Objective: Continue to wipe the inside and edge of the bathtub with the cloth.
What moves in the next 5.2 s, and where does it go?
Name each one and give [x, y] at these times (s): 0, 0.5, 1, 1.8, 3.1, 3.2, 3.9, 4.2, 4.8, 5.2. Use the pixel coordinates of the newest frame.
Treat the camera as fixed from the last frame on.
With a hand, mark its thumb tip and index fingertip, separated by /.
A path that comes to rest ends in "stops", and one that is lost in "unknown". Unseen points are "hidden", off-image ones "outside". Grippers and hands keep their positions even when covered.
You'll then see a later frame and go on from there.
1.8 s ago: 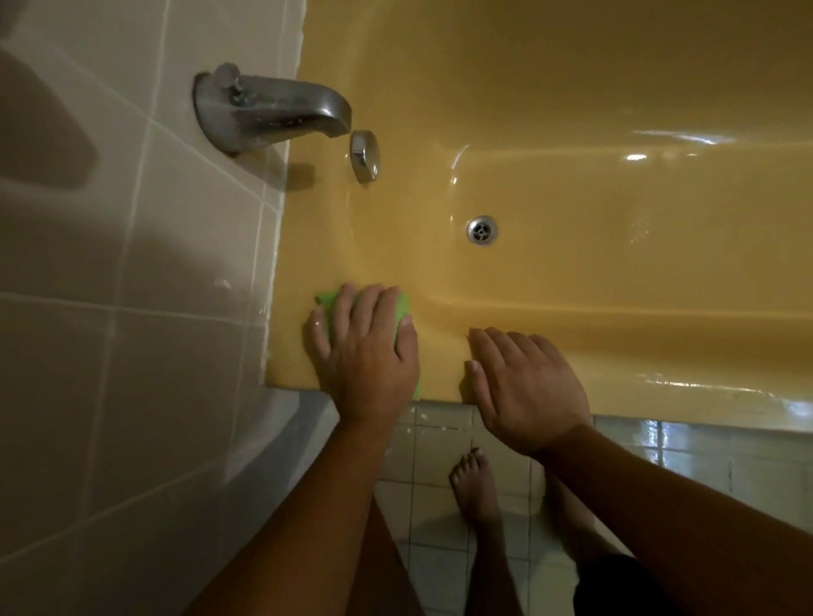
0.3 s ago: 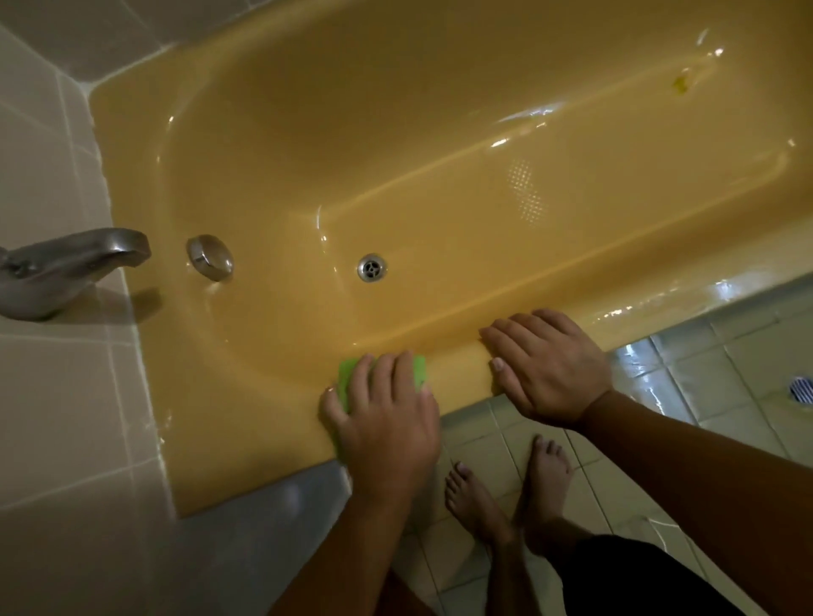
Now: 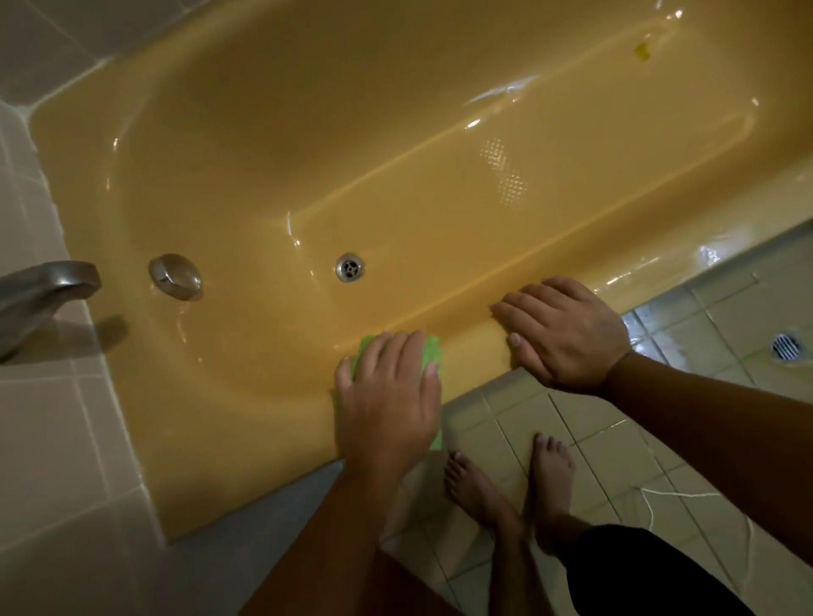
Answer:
green cloth: [400, 368] [439, 364] [511, 326] [616, 269] outside outside outside outside outside outside
left hand: [426, 364]/[413, 335] [474, 339]/[458, 313] [519, 328]/[499, 300] [675, 256]/[645, 229] outside outside outside outside outside outside
right hand: [514, 329]/[503, 300] [561, 307]/[546, 278] [603, 286]/[586, 257] [701, 238]/[680, 214] outside outside outside outside outside outside

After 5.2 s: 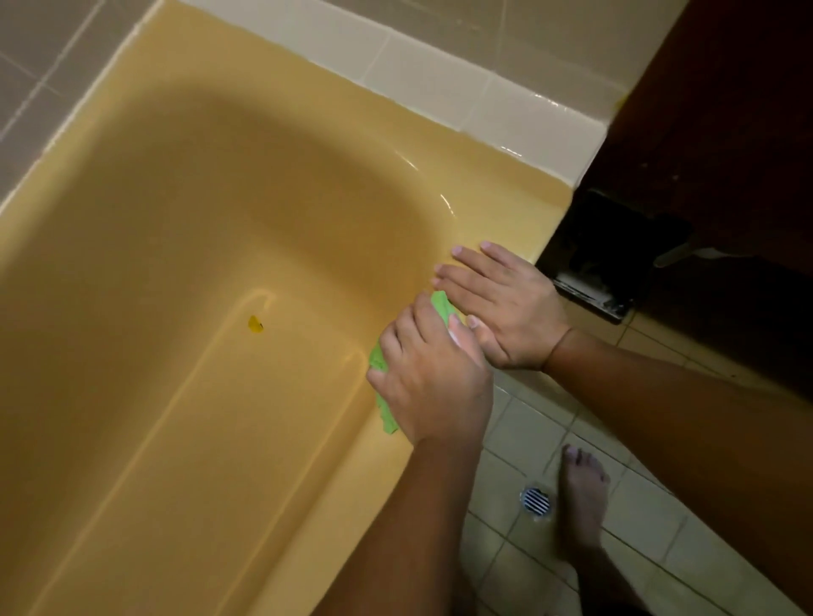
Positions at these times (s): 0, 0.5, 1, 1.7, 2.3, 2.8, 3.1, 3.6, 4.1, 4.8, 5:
green cloth: [412, 351] [461, 258] [503, 221] hidden hidden hidden hidden hidden hidden hidden hidden
left hand: [450, 322]/[423, 304] [479, 207]/[441, 201] [538, 171]/[513, 156] unknown
right hand: [463, 307]/[445, 275] [551, 218]/[526, 177] [618, 210]/[602, 188] unknown

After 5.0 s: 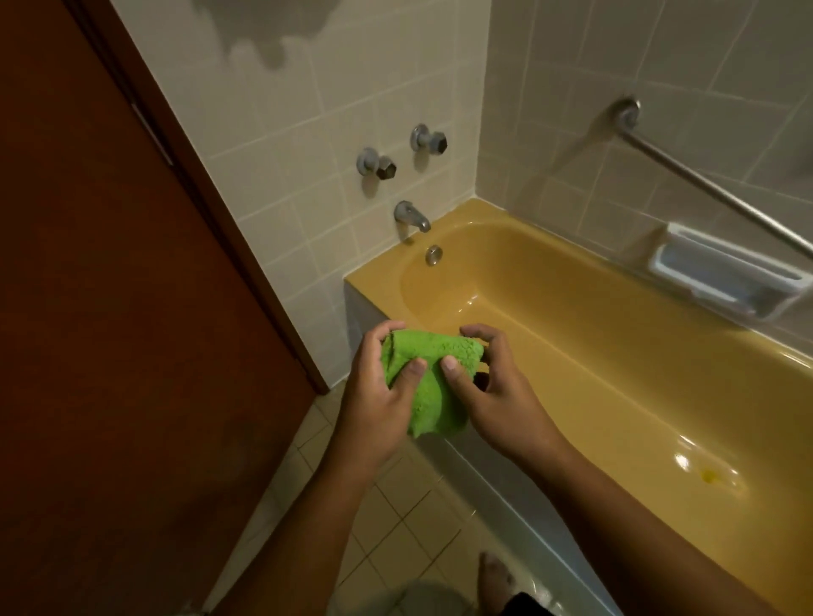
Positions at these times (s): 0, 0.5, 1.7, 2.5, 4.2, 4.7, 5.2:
green cloth: [433, 377] [381, 291] [341, 299] [378, 279] [368, 336] [369, 331] [370, 326]
left hand: [425, 355]/[403, 322] [358, 265]/[342, 255] [336, 292]/[331, 286] [381, 275]/[386, 269] [360, 336]/[365, 336] unknown
right hand: [445, 362]/[457, 333] [394, 276]/[394, 253] [372, 293]/[376, 285] [377, 293]/[388, 281] [361, 297]/[364, 281] [361, 298]/[363, 282] [367, 304]/[372, 288]

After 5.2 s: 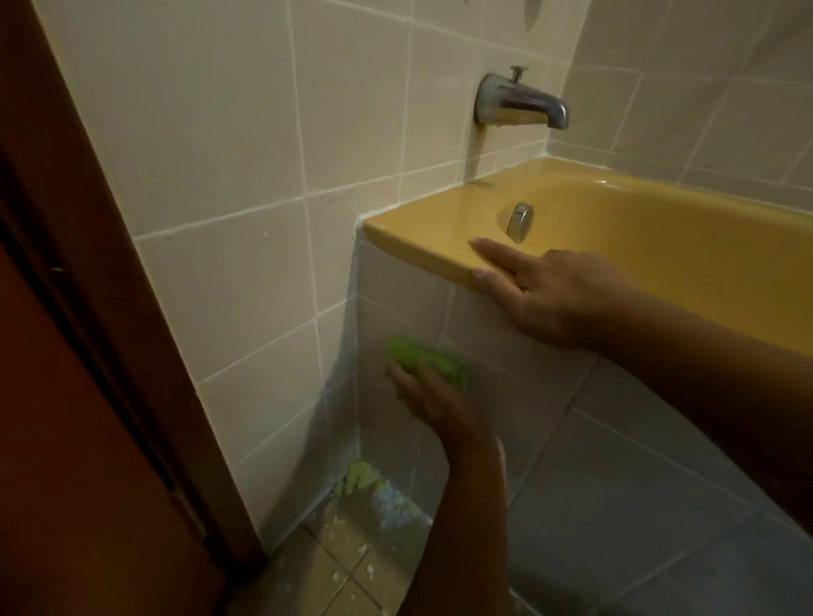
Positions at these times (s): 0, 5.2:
green cloth: [426, 363] [625, 551]
left hand: [419, 357]/[386, 354] [641, 556]/[582, 523]
right hand: [475, 267]/[467, 233] [757, 385]/[690, 321]

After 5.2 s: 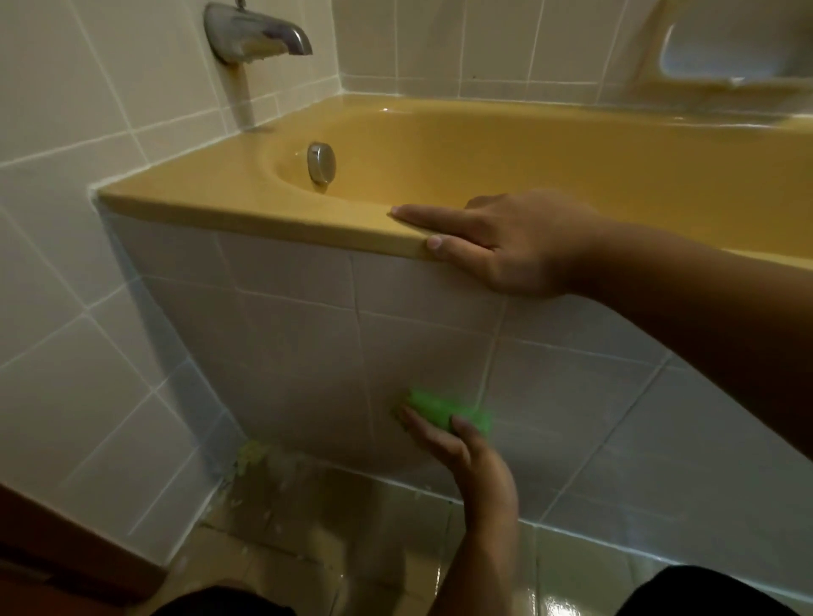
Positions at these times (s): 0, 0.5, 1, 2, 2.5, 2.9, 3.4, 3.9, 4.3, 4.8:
green cloth: [445, 411] [447, 479] [524, 353] [529, 396] [464, 479] [438, 489] [411, 493] [357, 466] [314, 471] [337, 499]
left hand: [456, 410]/[410, 405] [448, 474]/[424, 476] [536, 347]/[477, 326] [496, 374]/[503, 361] [427, 438]/[442, 448] [378, 437]/[421, 460] [384, 466]/[371, 427] [348, 436]/[333, 367] [291, 419]/[287, 365] [245, 449]/[236, 418]
right hand: [429, 236]/[387, 201] [431, 238]/[392, 196] [532, 256]/[492, 222] [522, 428]/[610, 315] [487, 444]/[481, 407] [441, 477]/[428, 483] [404, 496]/[450, 444] [436, 445]/[446, 458] [388, 465]/[363, 463] [395, 468]/[398, 409]

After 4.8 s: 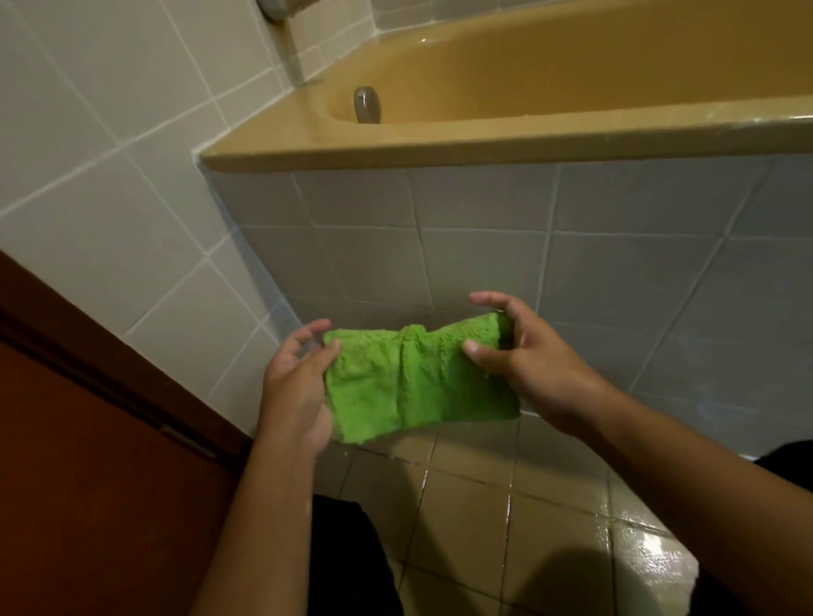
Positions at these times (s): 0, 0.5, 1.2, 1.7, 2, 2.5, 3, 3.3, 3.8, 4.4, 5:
green cloth: [419, 378] [451, 373] [444, 379] [521, 273] [593, 193] [594, 171] [581, 249] [565, 365] [591, 333] [723, 233] [622, 413]
left hand: [341, 347]/[332, 323] [404, 386]/[393, 381] [435, 381]/[428, 329] [478, 279]/[500, 232] [533, 191]/[552, 137] [543, 121]/[572, 114] [561, 98]/[548, 122] [561, 91]/[534, 125] [561, 97]/[534, 125] [647, 97]/[649, 100] [652, 101]/[627, 121]
right hand: [464, 349]/[463, 302] [488, 336]/[491, 325] [446, 384]/[451, 318] [528, 286]/[550, 257] [589, 244]/[667, 190] [545, 197]/[628, 157] [552, 260]/[616, 245] [567, 365]/[595, 390] [601, 339]/[617, 370] [676, 220]/[763, 225] [630, 413]/[628, 432]

